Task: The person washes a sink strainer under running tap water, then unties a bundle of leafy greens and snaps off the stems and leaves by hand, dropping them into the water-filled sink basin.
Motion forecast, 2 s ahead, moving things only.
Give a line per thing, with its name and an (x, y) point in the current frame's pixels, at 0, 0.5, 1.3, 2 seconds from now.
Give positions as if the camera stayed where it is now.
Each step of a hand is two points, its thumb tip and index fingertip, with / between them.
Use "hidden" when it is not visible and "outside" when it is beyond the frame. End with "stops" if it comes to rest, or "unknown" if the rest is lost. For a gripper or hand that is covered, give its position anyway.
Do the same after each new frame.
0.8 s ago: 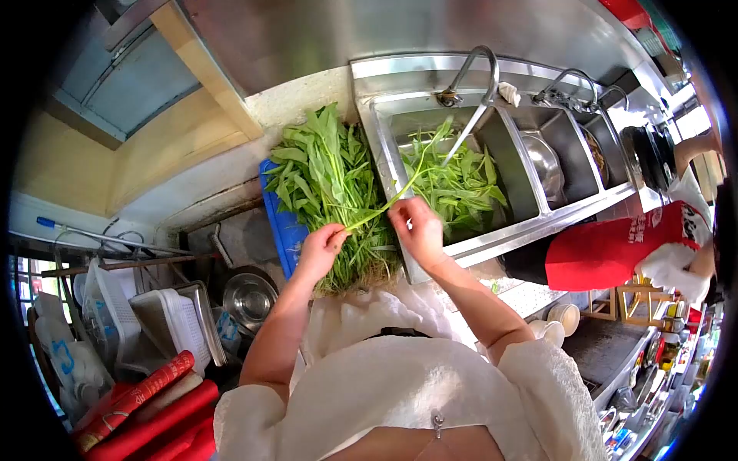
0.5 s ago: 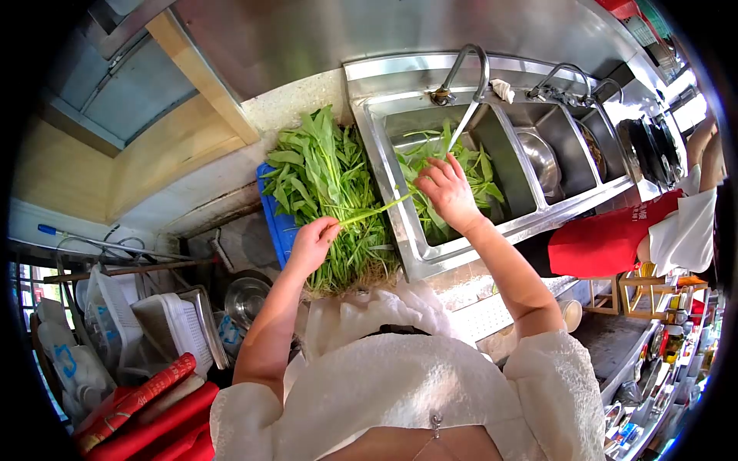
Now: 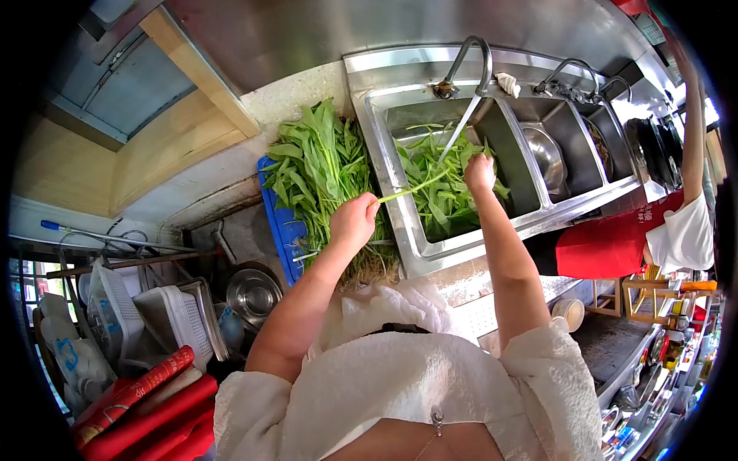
water spinach stalk: (411, 190) (349, 211) hidden hidden
water spinach stalk: hidden hidden (365, 237) (393, 211)
left hand: (378, 205)/(373, 203) (347, 212)/(353, 211) (326, 267)/(323, 271) (381, 228)/(377, 229)
right hand: (472, 160)/(474, 158) (425, 163)/(424, 161) (362, 240)/(371, 234) (405, 192)/(407, 201)

